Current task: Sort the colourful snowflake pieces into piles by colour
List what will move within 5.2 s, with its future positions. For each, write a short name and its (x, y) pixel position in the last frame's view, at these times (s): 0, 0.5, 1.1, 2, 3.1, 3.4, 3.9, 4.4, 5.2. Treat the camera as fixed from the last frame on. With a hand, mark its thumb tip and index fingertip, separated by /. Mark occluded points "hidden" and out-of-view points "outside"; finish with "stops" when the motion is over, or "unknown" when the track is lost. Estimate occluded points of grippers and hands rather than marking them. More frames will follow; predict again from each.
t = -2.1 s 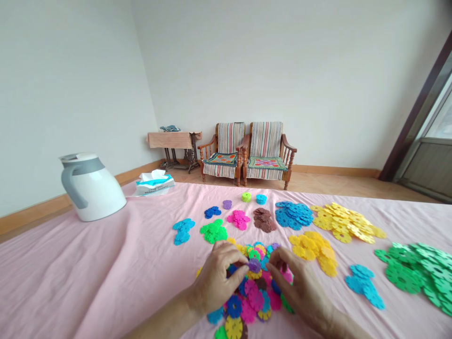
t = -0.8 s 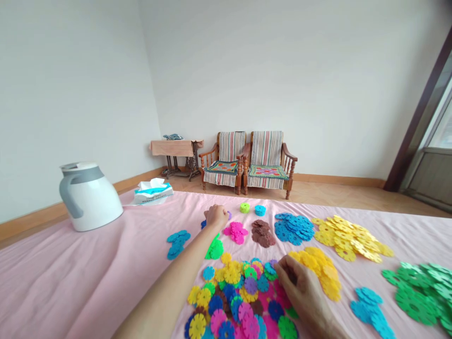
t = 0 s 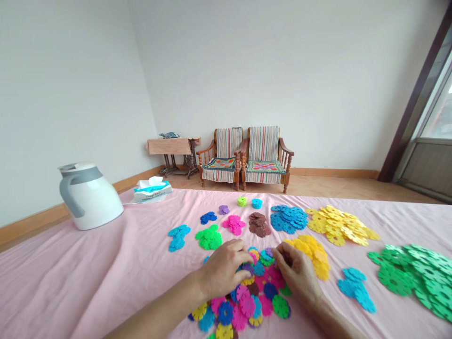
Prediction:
purple snowflake piece: (248, 270) (248, 277) (247, 281) (222, 206) hidden hidden hidden hidden hidden
purple snowflake piece: (269, 251) (269, 251) (269, 251) (269, 251) (269, 252) (248, 231) (226, 208) hidden hidden
purple snowflake piece: hidden hidden hidden hidden (281, 266) (281, 266) (281, 266) (281, 266) (278, 256)
left hand: (250, 277)/(256, 268) (253, 291)/(251, 274) (249, 291)/(249, 281) (223, 208)/(223, 207) (274, 262)/(274, 254) (271, 250)/(272, 253) (224, 208)/(226, 209) (227, 206)/(229, 206) (279, 258)/(284, 260)
right hand: (272, 250)/(280, 266) (272, 251)/(281, 266) (272, 251)/(280, 267) (271, 252)/(279, 267) (293, 238)/(290, 259) (289, 240)/(288, 260) (285, 240)/(286, 260) (286, 239)/(286, 259) (304, 237)/(294, 255)

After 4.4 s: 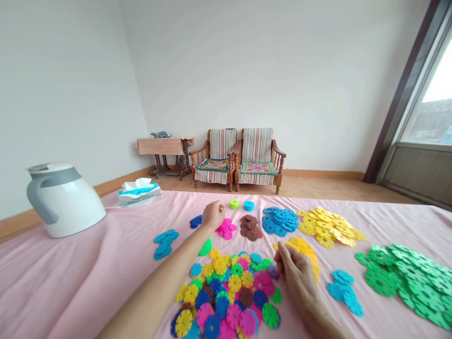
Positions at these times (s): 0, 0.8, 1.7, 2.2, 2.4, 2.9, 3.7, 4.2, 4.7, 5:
purple snowflake piece: (273, 272) (269, 263) (215, 213) hidden hidden hidden hidden hidden hidden hidden
brown snowflake piece: (246, 297) (246, 297) (246, 297) (246, 297) (246, 297) (245, 300) (254, 231) hidden hidden hidden
left hand: (218, 210)/(221, 209) (270, 265)/(275, 267) (212, 210)/(214, 209) (221, 264)/(229, 269) (222, 275)/(230, 280) (220, 279)/(229, 281) (203, 261)/(213, 260) (210, 268)/(220, 257) (225, 285)/(234, 280) (228, 285)/(231, 282)
right hand: (277, 245)/(277, 266) (296, 242)/(286, 262) (287, 242)/(280, 263) (266, 256)/(270, 272) (257, 273)/(256, 278) (250, 311)/(243, 309) (255, 233)/(255, 234) (241, 279)/(235, 275) (247, 277)/(248, 280) (237, 283)/(238, 289)

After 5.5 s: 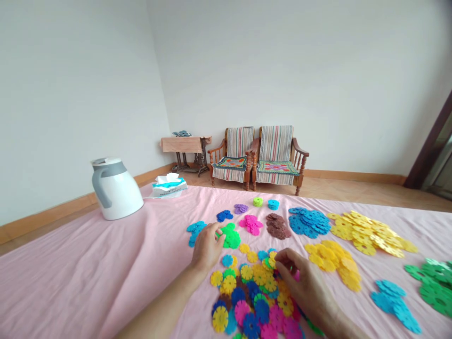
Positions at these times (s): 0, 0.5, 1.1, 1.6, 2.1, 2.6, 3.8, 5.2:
yellow snowflake piece: (244, 249) (244, 249) (244, 250) (243, 248) (279, 249) (320, 249) (320, 254) (324, 253)
left hand: (222, 235)/(226, 228) (220, 242)/(230, 239) stops
right hand: (278, 263)/(276, 269) (258, 259)/(251, 254) (249, 254)/(246, 249) (245, 252)/(243, 245) (280, 241)/(281, 245) (315, 247)/(313, 247) (319, 253)/(317, 255) (329, 254)/(325, 255)

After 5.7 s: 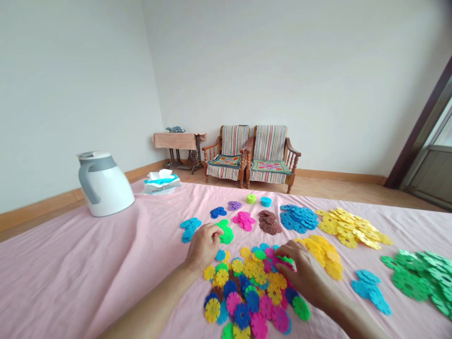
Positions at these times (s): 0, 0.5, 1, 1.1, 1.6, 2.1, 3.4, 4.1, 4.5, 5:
green snowflake piece: (287, 260) (286, 260) (281, 259) (280, 259) (280, 259) (280, 259) (280, 265) (257, 251) (231, 239) (227, 240)
pink snowflake piece: (270, 253) (270, 253) (270, 253) (271, 249) (245, 224) (245, 227) hidden hidden hidden hidden
left hand: (215, 236)/(224, 236) (216, 237)/(224, 236) (215, 237)/(225, 236) (215, 237)/(225, 236) (216, 238)/(225, 239) (216, 237)/(225, 239) (217, 238)/(227, 239) (223, 239)/(230, 239) (212, 234)/(221, 225) (216, 235)/(223, 233)
right hand: (279, 263)/(276, 261) (281, 266)/(280, 265) (279, 252)/(282, 256) (274, 244)/(277, 248) (253, 225)/(250, 224) (276, 237)/(276, 241) (289, 270)/(285, 263) (261, 247)/(265, 247) (239, 238)/(240, 237) (246, 235)/(246, 238)

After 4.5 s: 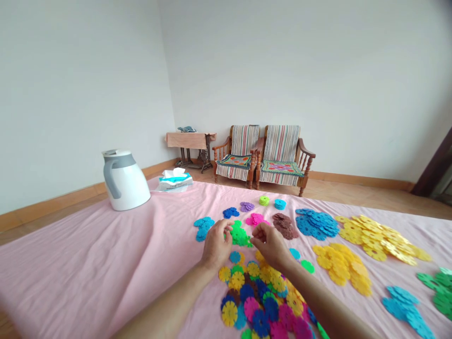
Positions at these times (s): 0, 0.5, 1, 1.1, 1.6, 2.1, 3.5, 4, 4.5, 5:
yellow snowflake piece: hidden hidden hidden hidden hidden (273, 271) (276, 277) (315, 247) (342, 246) hidden
left hand: (226, 234)/(235, 225) (230, 235)/(238, 233) (232, 235)/(239, 235) (232, 235)/(240, 235) (232, 236)/(240, 236) stops
right hand: (255, 240)/(255, 239) (262, 237)/(262, 240) (302, 261)/(302, 262) (302, 265)/(300, 262) (298, 256)/(288, 249) (299, 260)/(296, 258) (282, 288)/(275, 279) (312, 240)/(312, 244) (343, 243)/(342, 243) (336, 235)/(336, 239)

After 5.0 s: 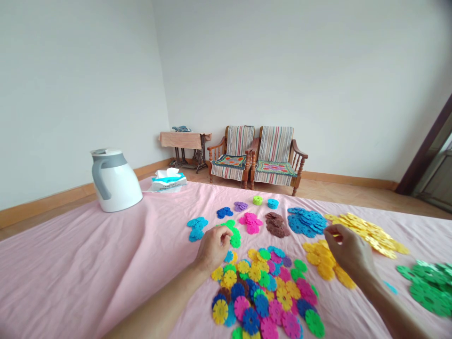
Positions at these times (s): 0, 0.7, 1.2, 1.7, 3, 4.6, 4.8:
left hand: (227, 237)/(234, 238) (227, 237)/(234, 238) (226, 237)/(234, 238) (226, 237)/(233, 238) (226, 237)/(233, 239) (237, 246)/(244, 248) (236, 249)/(246, 255)
right hand: (324, 233)/(324, 236) (305, 296)/(293, 285) (305, 296)/(294, 282) (312, 236)/(315, 240) (268, 262)/(256, 258) (291, 248)/(290, 253) (267, 265)/(259, 256)

